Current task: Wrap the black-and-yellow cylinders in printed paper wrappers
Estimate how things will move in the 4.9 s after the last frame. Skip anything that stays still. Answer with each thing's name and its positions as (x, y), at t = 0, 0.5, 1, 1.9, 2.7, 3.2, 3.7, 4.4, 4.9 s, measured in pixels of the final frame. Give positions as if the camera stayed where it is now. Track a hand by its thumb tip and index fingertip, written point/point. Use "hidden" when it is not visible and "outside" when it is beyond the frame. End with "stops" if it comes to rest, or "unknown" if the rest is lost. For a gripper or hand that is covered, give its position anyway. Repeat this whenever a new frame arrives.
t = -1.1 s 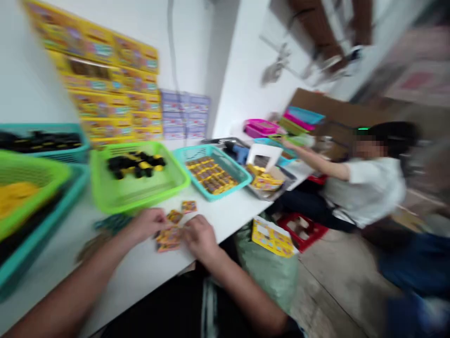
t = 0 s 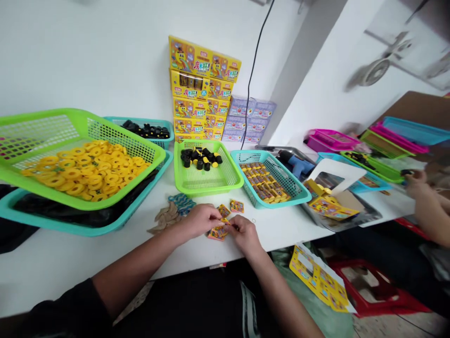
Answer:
black-and-yellow cylinder: hidden hidden hidden (210, 160) (218, 224) (233, 220) (235, 220) (228, 220) (227, 220)
printed paper wrapper: (224, 222) (222, 218) (212, 201) (205, 191) hidden hidden hidden (219, 221) (218, 224)
left hand: (224, 222)/(222, 224) (218, 225)/(215, 219) (211, 199)/(209, 209) (206, 190)/(203, 196) unknown
right hand: (227, 224)/(229, 229) (232, 213)/(230, 217) (214, 200)/(219, 199) (205, 159)/(206, 161) (218, 222)/(224, 221) (224, 225)/(227, 223) (233, 212)/(234, 217) (229, 209)/(232, 220) (226, 210)/(232, 220)

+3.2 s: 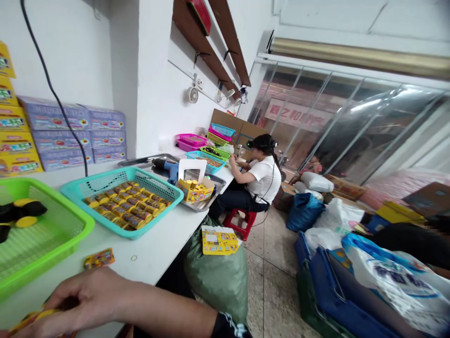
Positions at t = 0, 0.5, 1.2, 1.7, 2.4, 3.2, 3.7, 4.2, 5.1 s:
black-and-yellow cylinder: (67, 305) (65, 306) (57, 314) (46, 322) (42, 319) (28, 316) outside (35, 328) outside
right hand: outside/(54, 323) (52, 300)/(64, 303) (50, 297)/(71, 304) (32, 311)/(64, 309) (25, 312)/(57, 312) (6, 336)/(4, 321) outside/(9, 328) outside/(23, 327) outside

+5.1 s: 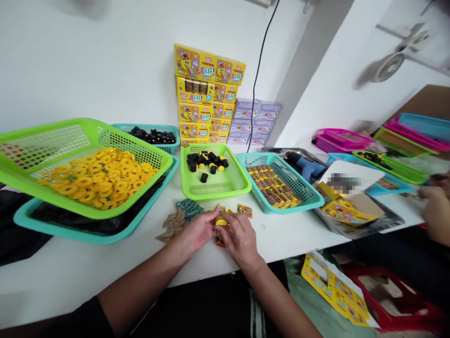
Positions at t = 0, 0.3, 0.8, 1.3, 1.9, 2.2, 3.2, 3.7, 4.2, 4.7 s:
black-and-yellow cylinder: (221, 223) (222, 220) (222, 223) (224, 221) (226, 220) (222, 222) (226, 220) (296, 187) hidden hidden
left hand: (221, 207)/(223, 210) (220, 207)/(223, 210) (222, 211)/(224, 213) (221, 211)/(224, 214) (223, 213)/(226, 215) (221, 211)/(225, 218) (224, 217)/(225, 217) (228, 221)/(223, 224) (221, 216)/(215, 223) (232, 211)/(227, 215)
right hand: (222, 225)/(221, 213) (224, 225)/(223, 212) (225, 224)/(223, 214) (225, 223)/(224, 215) (228, 222)/(226, 213) (228, 224)/(223, 216) (225, 225)/(226, 219) (293, 189)/(297, 187) (252, 217)/(251, 221) (250, 221)/(251, 225)

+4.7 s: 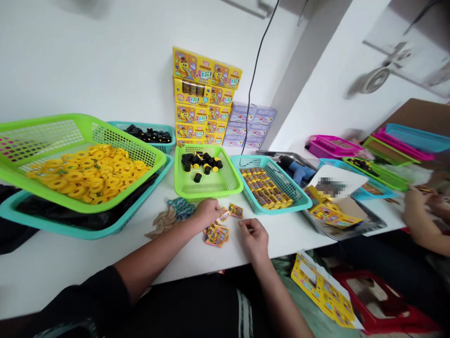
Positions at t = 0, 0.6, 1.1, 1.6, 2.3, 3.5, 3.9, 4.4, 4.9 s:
black-and-yellow cylinder: (198, 177) (198, 177) (198, 177) (220, 204) (218, 207) (215, 212) (218, 218) (212, 216) (211, 214)
printed paper wrapper: (223, 214) (206, 203) (207, 210) (212, 214) (214, 215) (210, 220) (209, 223) (209, 213) (209, 209)
left hand: (223, 211)/(219, 214) (210, 204)/(204, 213) (215, 213)/(203, 213) (216, 218)/(207, 218) (218, 221)/(214, 220) (212, 210)/(214, 213) (212, 209)/(213, 214) (209, 206)/(211, 204) (207, 205)/(211, 204)
right hand: (240, 220)/(241, 224) (210, 180)/(212, 185) (191, 171)/(195, 170) (217, 206)/(225, 198) (214, 207)/(226, 201) (213, 214)/(215, 210) (212, 222)/(216, 214) (210, 220)/(213, 207) (210, 219)/(212, 205)

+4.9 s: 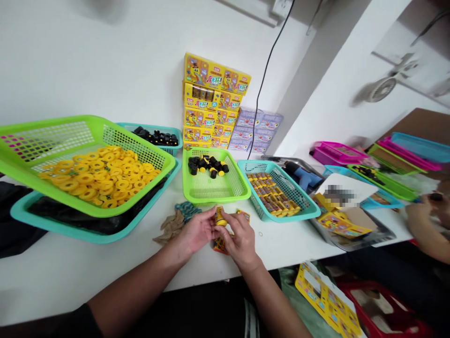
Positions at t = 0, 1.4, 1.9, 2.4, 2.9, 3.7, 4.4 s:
left hand: (217, 211)/(221, 210) (220, 213)/(222, 215) (219, 212)/(223, 215) (221, 213)/(224, 220) (223, 216)/(225, 220) (223, 217)/(224, 219) (225, 218)/(221, 217)
right hand: (221, 226)/(223, 212) (226, 225)/(224, 214) (226, 225)/(225, 215) (226, 227)/(220, 220) (227, 226)/(224, 217) (227, 226)/(223, 219) (222, 228)/(225, 224)

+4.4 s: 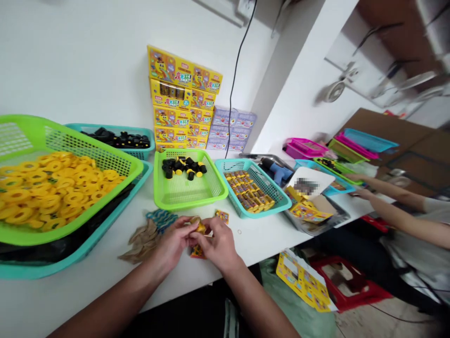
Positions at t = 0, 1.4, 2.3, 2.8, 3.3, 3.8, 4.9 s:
black-and-yellow cylinder: hidden hidden hidden hidden (189, 173) (196, 212) (193, 228)
printed paper wrapper: hidden hidden (204, 239) (192, 221) (185, 222) (191, 229) (190, 236)
left hand: (199, 222)/(196, 221) (173, 229)/(170, 223) (201, 236)/(194, 241) (192, 223)/(187, 235) (188, 223)/(177, 228) (192, 230)/(182, 233) (195, 235)/(191, 235)
right hand: (197, 233)/(200, 227) (219, 239)/(222, 246) (213, 243)/(215, 239) (197, 212)/(199, 214) (183, 171)/(188, 169) (194, 209)/(197, 202) (193, 223)/(200, 227)

